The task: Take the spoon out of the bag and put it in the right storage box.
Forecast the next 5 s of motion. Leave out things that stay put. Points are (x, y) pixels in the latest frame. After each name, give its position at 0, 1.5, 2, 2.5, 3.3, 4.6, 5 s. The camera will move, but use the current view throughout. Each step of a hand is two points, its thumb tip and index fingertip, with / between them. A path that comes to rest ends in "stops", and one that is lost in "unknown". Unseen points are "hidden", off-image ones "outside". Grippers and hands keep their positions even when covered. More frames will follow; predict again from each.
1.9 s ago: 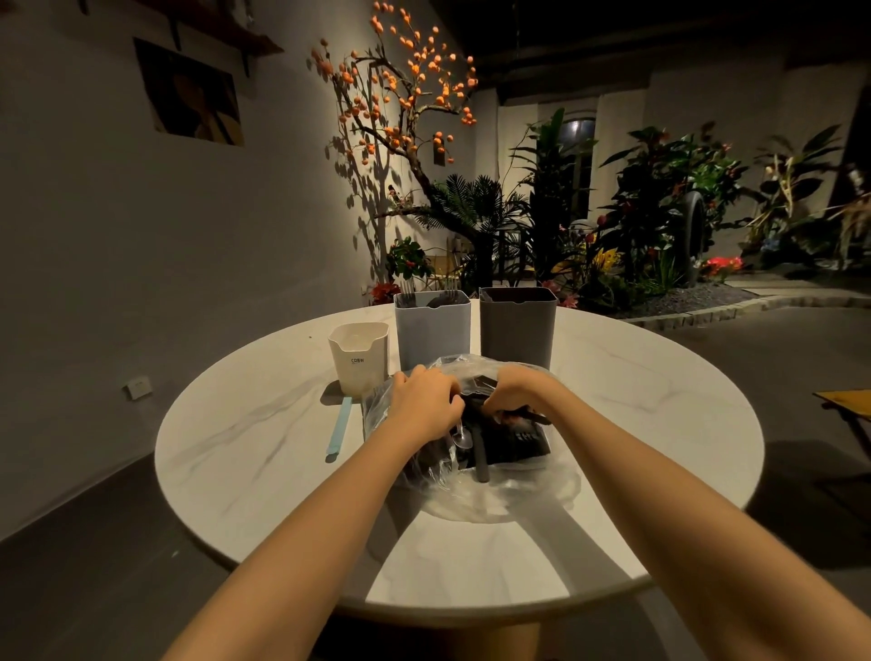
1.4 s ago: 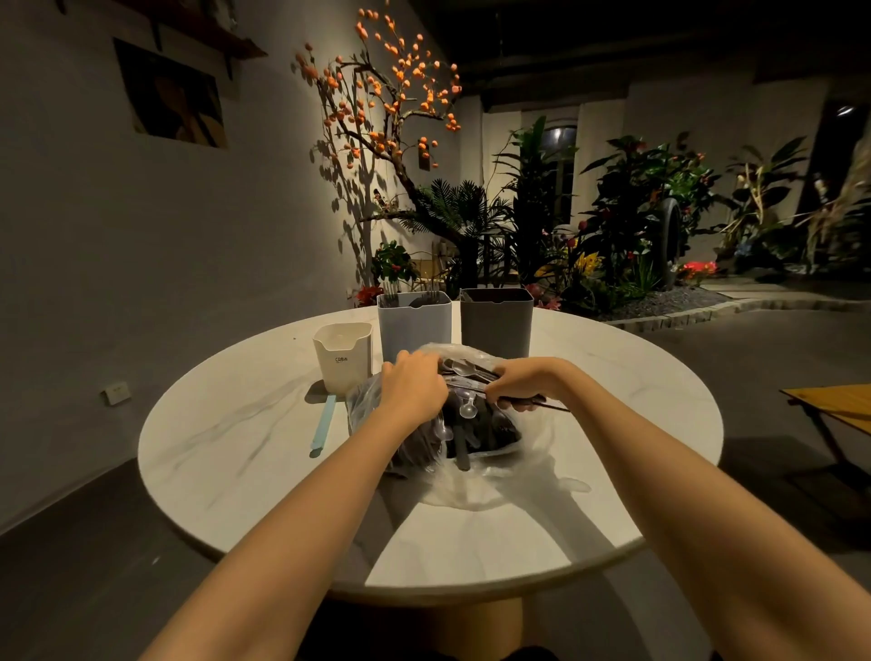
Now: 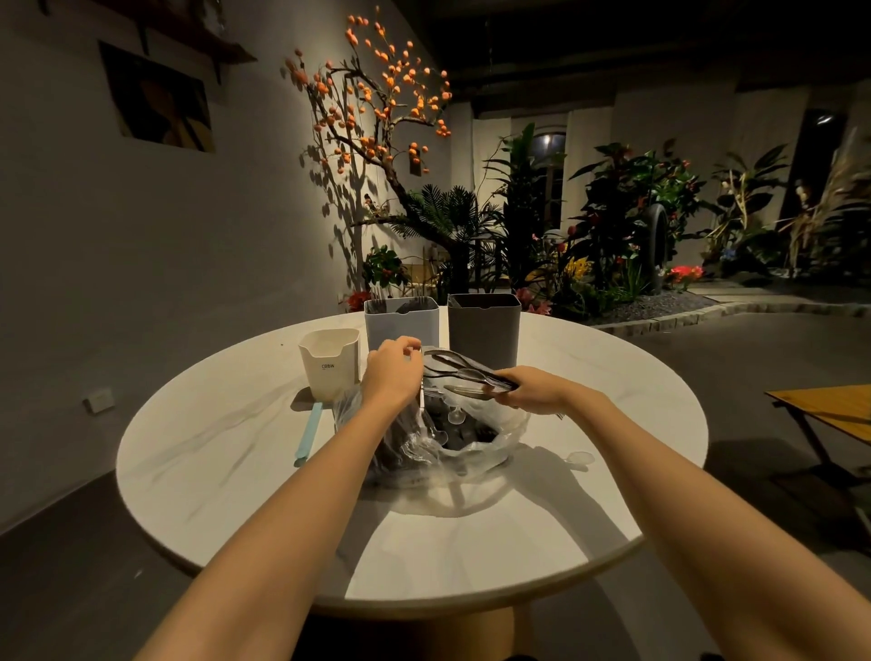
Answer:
bunch of dark forks: (476, 375) (474, 346) (479, 342) (474, 358) (478, 361) (486, 363) (489, 357)
small clear plastic spoons: (476, 382) (486, 352) (490, 342) (492, 354) (491, 357) (504, 360) (508, 357)
left hand: (411, 347)/(417, 341) (436, 345)/(437, 348) (460, 345)/(477, 354) (445, 329)/(466, 342) (463, 337)/(435, 305) (443, 334)/(441, 337) (489, 370)/(476, 379)
right hand: (495, 396)/(486, 401) (479, 374)/(471, 373) (474, 360)/(471, 370) (472, 379)/(459, 395) (474, 383)/(471, 398) (487, 371)/(486, 391) (490, 368)/(480, 391)

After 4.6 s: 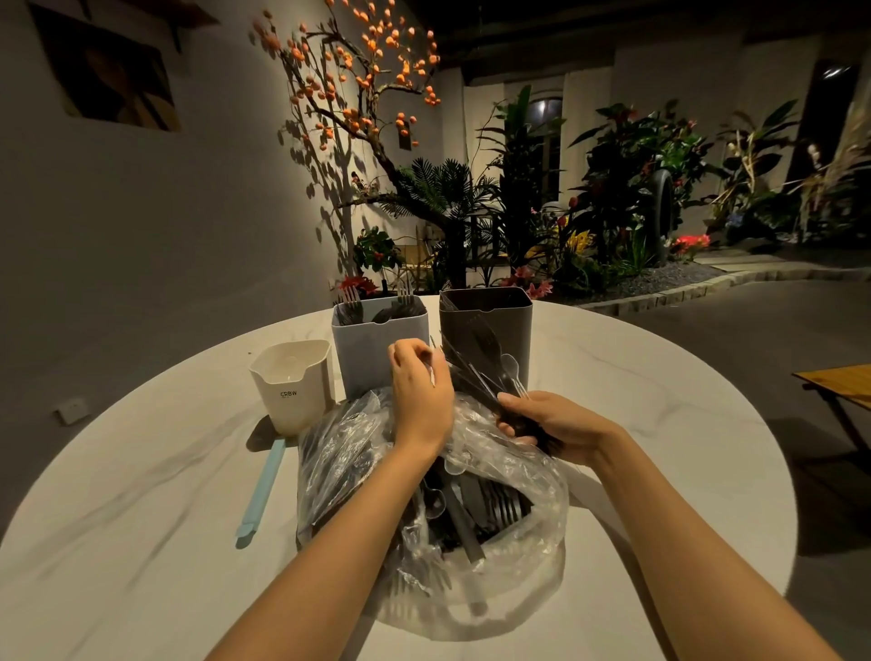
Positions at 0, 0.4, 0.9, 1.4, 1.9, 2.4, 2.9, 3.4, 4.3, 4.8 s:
bunch of dark forks: (493, 384) (496, 376) (498, 374) (487, 358) (467, 367) (442, 379) (431, 376) (415, 380) (432, 392) (437, 380)
small clear plastic spoons: (516, 380) (520, 376) (524, 373) (514, 363) (489, 365) (472, 380) (474, 387) (474, 393) (478, 376) (483, 373)
left hand: (434, 350)/(432, 353) (496, 399)/(479, 409) (435, 354)/(421, 400) (425, 358)/(448, 365) (440, 355)/(456, 386) (436, 359)/(458, 381) (451, 363)/(457, 373) (408, 355)/(415, 368) (434, 359)/(440, 378) (449, 371)/(461, 362)
right hand: (494, 396)/(493, 422) (498, 391)/(486, 420) (505, 386)/(504, 415) (487, 378)/(479, 403) (460, 388)/(450, 412) (446, 408)/(449, 433) (451, 417)/(462, 439) (460, 428)/(461, 439) (471, 381)/(461, 406) (453, 394)/(455, 414)

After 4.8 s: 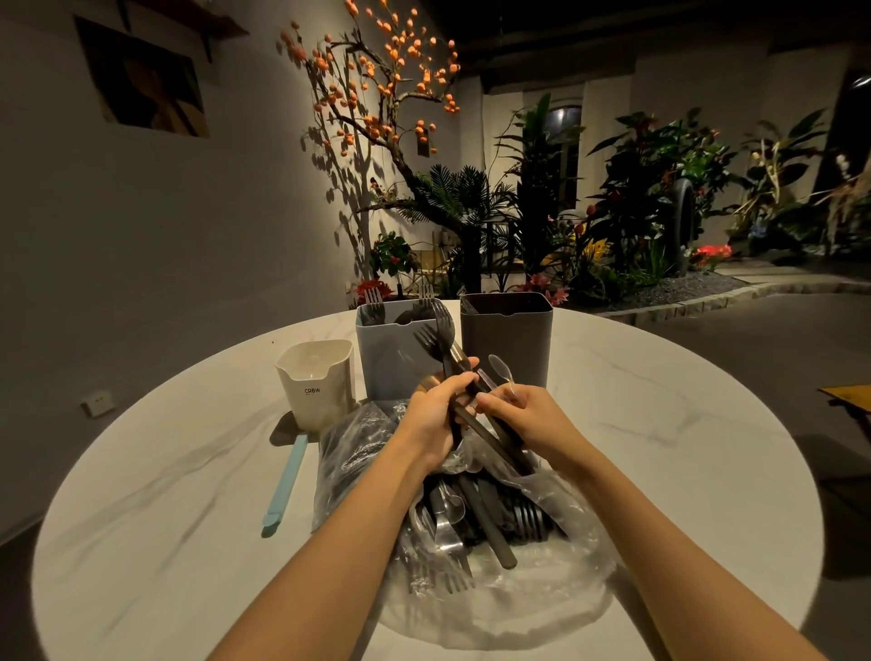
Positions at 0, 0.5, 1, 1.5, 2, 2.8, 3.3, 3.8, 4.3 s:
bunch of dark forks: (457, 382) (452, 391) (452, 391) (463, 396) (439, 395) (435, 394) (446, 366) (450, 325) (464, 315)
dark table knife: (474, 424) (464, 422) (465, 421) (476, 433) (445, 406) (473, 396) (480, 349) (510, 263) (510, 250)
small clear plastic spoons: (504, 376) (502, 380) (500, 382) (488, 389) (491, 377) (484, 382) (490, 347) (512, 265) (503, 264)
left hand: (470, 373)/(482, 365) (451, 373)/(470, 373) (455, 375)/(465, 380) (464, 372)/(497, 382) (441, 367)/(450, 371) (422, 360)/(445, 370) (451, 343)/(458, 348) (454, 299)/(464, 304) (472, 286)/(483, 296)
right hand: (474, 395)/(475, 416) (478, 391)/(480, 413) (482, 391)/(487, 415) (476, 398)/(461, 417) (473, 387)/(478, 397) (469, 398)/(471, 412) (480, 354)/(478, 365) (500, 274)/(501, 284) (504, 280)/(501, 277)

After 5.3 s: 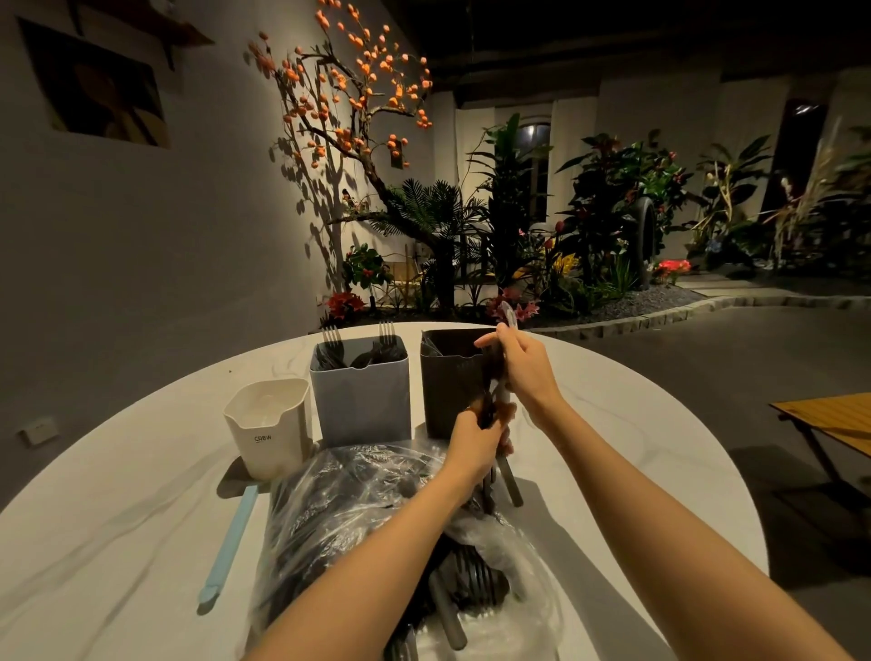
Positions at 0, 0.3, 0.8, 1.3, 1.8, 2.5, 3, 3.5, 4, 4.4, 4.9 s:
bunch of dark forks: (493, 433) (481, 408) (437, 399) (397, 404) (376, 401) (346, 392) (328, 369) (280, 297) (325, 310) (321, 325) (324, 353)
small clear plastic spoons: (510, 324) (497, 318) (450, 308) (416, 305) (408, 319) (385, 317) (389, 311) stops
left hand: (508, 405)/(513, 414) (494, 383)/(500, 401) (462, 387)/(460, 397) (434, 391)/(429, 400) (406, 352)/(416, 384) (369, 343)/(378, 359) (366, 336)/(373, 357) (299, 276)/(314, 290) (354, 313)/(355, 336) (365, 333)/(329, 301) (347, 314)/(347, 299)
right hand: (503, 324)/(475, 343) (486, 316)/(466, 334) (439, 312)/(421, 320) (398, 316)/(395, 299) (390, 328)/(400, 304) (369, 321)/(370, 339) (373, 307)/(368, 321) (387, 300)/(367, 314) (380, 305)/(364, 324) stops

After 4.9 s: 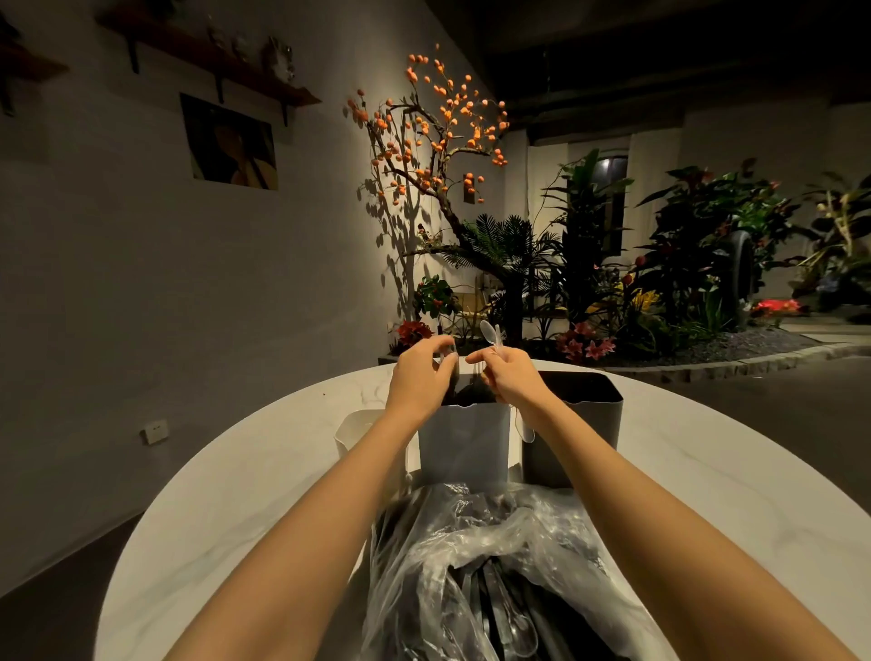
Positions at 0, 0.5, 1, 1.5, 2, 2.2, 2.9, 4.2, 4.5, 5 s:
small clear plastic spoons: (498, 350) (487, 359) (458, 375) (476, 384) (493, 411) (495, 407) (465, 399) (411, 400) (396, 416) (362, 423)
left hand: (453, 351)/(451, 336) (462, 342)/(468, 342) (425, 357)/(425, 362) (416, 370)/(417, 370) (454, 391)/(466, 415) (474, 396)/(486, 428) (444, 376)/(461, 396) (392, 360)/(430, 381) (383, 375)/(413, 389) (343, 388)/(364, 399)
right hand: (486, 347)/(467, 360) (471, 360)/(475, 376) (460, 374)/(457, 393) (463, 371)/(467, 398) (499, 367)/(506, 367) (514, 367)/(514, 365) (479, 377)/(468, 378) (412, 396)/(416, 424) (392, 410)/(403, 444) (375, 430)/(379, 444)

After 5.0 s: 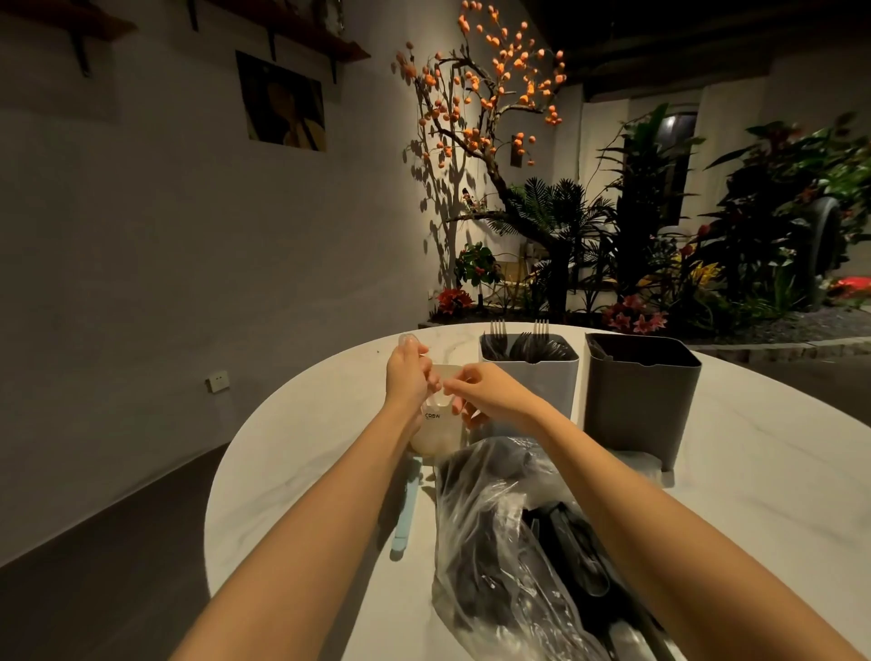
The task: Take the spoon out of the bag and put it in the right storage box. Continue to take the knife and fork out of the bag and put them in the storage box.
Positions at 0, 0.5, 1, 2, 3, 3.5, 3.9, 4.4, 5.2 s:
clear plastic bag of cutlery: (544, 556) (544, 556) (544, 556) (544, 556) (544, 556) (544, 556) (544, 556) (567, 528) (560, 533)
left hand: (411, 341)/(430, 353) (396, 315)/(459, 335) (394, 302)/(445, 332) (403, 335)/(417, 347) (495, 333)/(512, 365) (559, 386)/(582, 426) (567, 435)/(592, 479) (587, 478)/(595, 494) (613, 496)/(606, 496)
right hand: (443, 382)/(446, 395) (430, 337)/(428, 319) (421, 334)/(420, 331) (439, 381)/(436, 364) (527, 335)/(521, 369) (598, 391)/(586, 430) (600, 461)/(592, 492) (662, 498)/(648, 490) (681, 510)/(703, 538)

